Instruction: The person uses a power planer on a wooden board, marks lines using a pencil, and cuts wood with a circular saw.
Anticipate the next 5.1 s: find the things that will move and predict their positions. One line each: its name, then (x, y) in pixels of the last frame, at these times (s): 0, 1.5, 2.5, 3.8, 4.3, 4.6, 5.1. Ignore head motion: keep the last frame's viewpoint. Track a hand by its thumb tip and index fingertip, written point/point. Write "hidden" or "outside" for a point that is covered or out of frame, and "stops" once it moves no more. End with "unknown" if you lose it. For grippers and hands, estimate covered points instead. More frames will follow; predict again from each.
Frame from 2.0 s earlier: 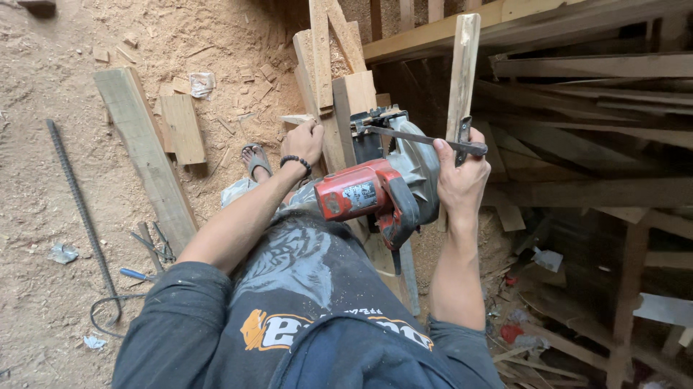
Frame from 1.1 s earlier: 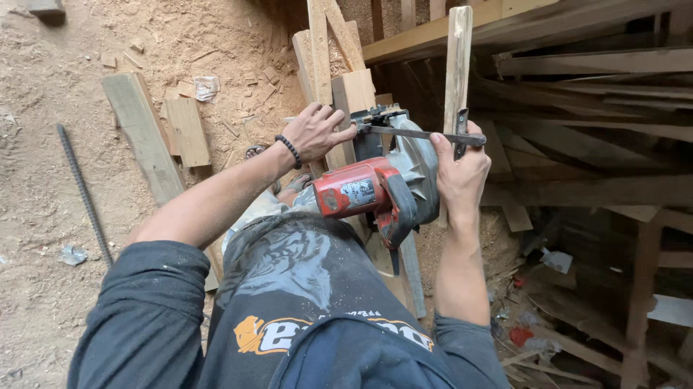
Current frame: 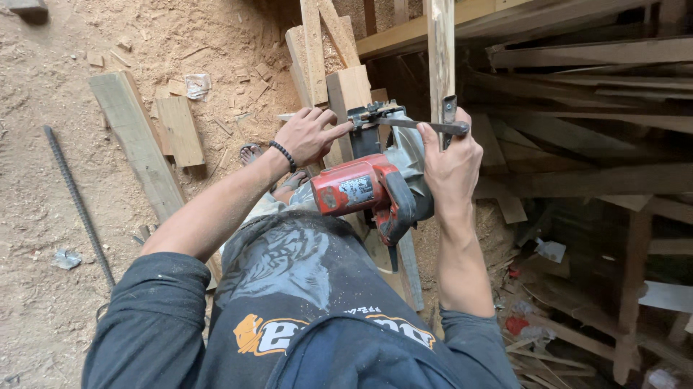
wooden saw edge guide with metal bar: (443, 106) (427, 110) (420, 118) (553, 162) (557, 158) (541, 182) (548, 283)
left hand: (329, 138)/(349, 126) (365, 108)/(368, 100) (372, 121)/(382, 106) (431, 200)/(463, 183) (417, 240)/(490, 190) (435, 263)/(503, 194) (439, 333)/(484, 302)
right hand: (419, 122)/(447, 111) (411, 141)/(436, 125) (427, 128)/(426, 110) (573, 153)/(543, 136) (597, 134)/(562, 136) (578, 158)/(540, 157) (563, 271)/(545, 260)

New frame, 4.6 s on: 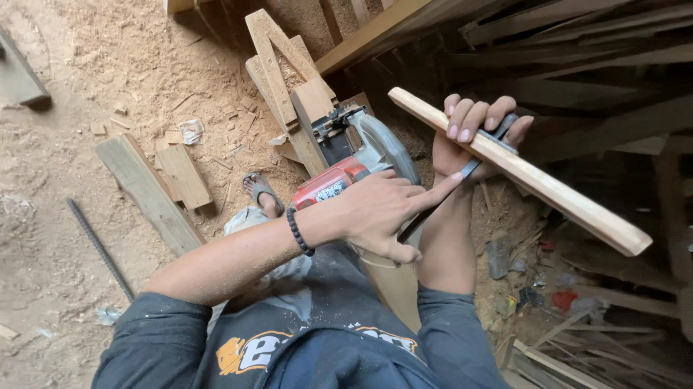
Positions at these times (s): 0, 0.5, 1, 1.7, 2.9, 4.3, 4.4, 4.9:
wooden saw edge guide with metal bar: (496, 155) (540, 252) outside outside outside (305, 361) (310, 351) (341, 306)
green and purple toothbrush: hidden hidden outside outside outside (359, 377) (354, 363) (375, 307)
left hand: (413, 255)/(461, 174) (435, 324)/(477, 284) outside outside outside (305, 363)/(314, 363) (312, 355)/(319, 352) (341, 308)/(350, 311)
right hand: (528, 122)/(491, 130) (558, 237)/(536, 229) outside/(548, 377) outside outside (375, 379)/(363, 364) (368, 365)/(359, 352) (386, 314)/(380, 303)

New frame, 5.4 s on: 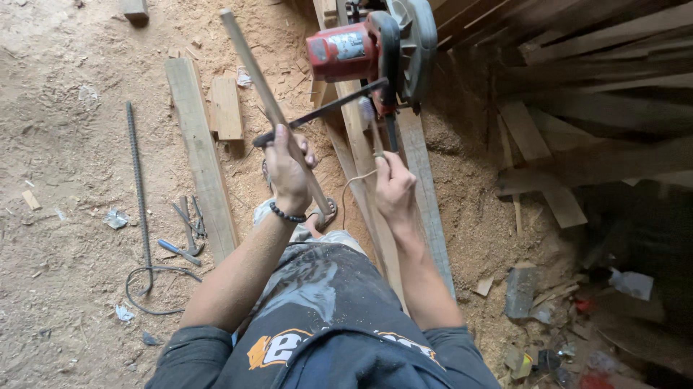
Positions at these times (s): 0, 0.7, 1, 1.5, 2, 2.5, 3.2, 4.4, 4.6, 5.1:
wooden saw edge guide with metal bar: (281, 125) outside outside outside outside outside outside outside outside outside
green and purple toothbrush: (375, 132) outside outside outside outside outside (355, 1) (347, 7) (350, 14) (349, 13)
left hand: (282, 121)/(295, 134) outside outside outside outside outside outside/(289, 6) outside/(285, 13) outside/(280, 6) outside
right hand: (378, 160)/(373, 155) (347, 2)/outside (359, 6)/outside (354, 32)/(359, 35) (350, 26)/(363, 24) (355, 29)/(363, 31) (346, 41)/(359, 26) (346, 48)/(352, 36) (348, 46)/(355, 43) (349, 45)/(356, 43)

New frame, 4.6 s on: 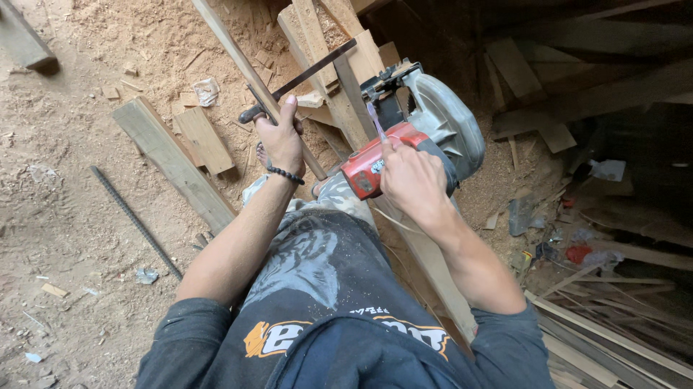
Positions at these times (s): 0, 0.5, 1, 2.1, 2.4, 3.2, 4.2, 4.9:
wooden saw edge guide with metal bar: (265, 97) (268, 97) (266, 90) (557, 264) (561, 306) (626, 284) (518, 40) (511, 33)
green and purple toothbrush: (381, 134) (378, 128) (390, 132) (458, 279) stops
left hand: (292, 97)/(280, 107) (295, 97)/(283, 106) (295, 90)/(280, 98) (533, 249)/(533, 262) (549, 293)/(551, 288) (610, 229)/(592, 225) (378, 99)/(360, 117) (384, 97)/(367, 102)
right hand: (387, 166)/(385, 146) (387, 162)/(385, 143) (400, 162)/(390, 151) (449, 289)/(457, 294) (529, 317)/(518, 299) (621, 277)/(580, 239) (530, 33)/(532, 30) (522, 33)/(522, 28)

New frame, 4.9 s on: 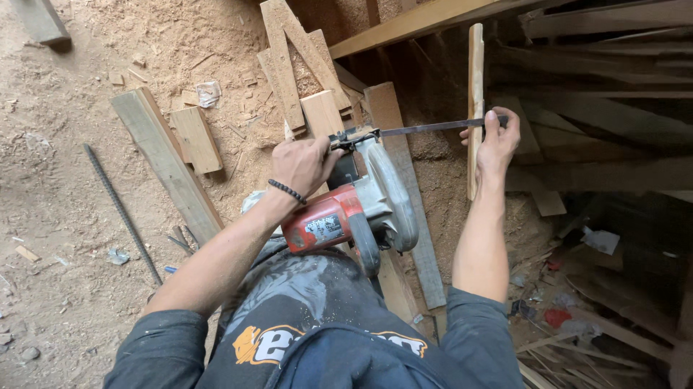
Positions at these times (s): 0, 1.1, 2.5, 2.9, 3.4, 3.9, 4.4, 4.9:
wooden saw edge guide with metal bar: (475, 117) (395, 114) (366, 116) (366, 117) (367, 123) (383, 173) (379, 138) (373, 123)
red and gray circular saw: (355, 207) (355, 207) (355, 207) (355, 207) (353, 208) (364, 252) (347, 215) (356, 215)
left hand: (337, 155)/(320, 156) (321, 250)/(326, 192) (325, 260)/(324, 196) (305, 174)/(297, 158) (326, 169)/(313, 162) (338, 216)/(328, 199) (315, 179)/(308, 149) (341, 261)/(339, 202)
right hand: (493, 114)/(495, 109) (397, 117)/(415, 105) (385, 122)/(387, 112) (451, 230)/(456, 220) (348, 265)/(358, 246) (365, 311)/(373, 292) (350, 291)/(361, 260) (387, 137)/(394, 126)

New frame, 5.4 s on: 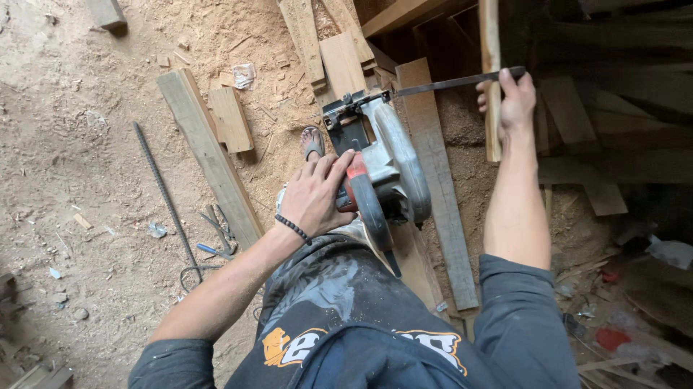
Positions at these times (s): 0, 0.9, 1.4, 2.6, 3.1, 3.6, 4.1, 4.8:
wooden saw edge guide with metal bar: (492, 76) (557, 241) (548, 253) (456, 269) (444, 296) (459, 291) (451, 287) (436, 306)
green and purple toothbrush: (439, 310) (439, 310) (439, 310) (441, 331) (505, 321) (521, 320) (558, 354) outside
left hand: (353, 216)/(350, 152) (403, 216)/(384, 187) (395, 222)/(377, 188) (465, 282)/(459, 284) (465, 315)/(470, 305) (480, 317)/(481, 306) (482, 312)/(477, 308) (479, 352)/(478, 334)
right hand: (502, 69)/(501, 74) (567, 280)/(571, 263) (553, 300)/(559, 285) (438, 329)/(442, 331) (497, 345)/(511, 337) (505, 339)/(522, 333) (539, 359)/(546, 350) outside

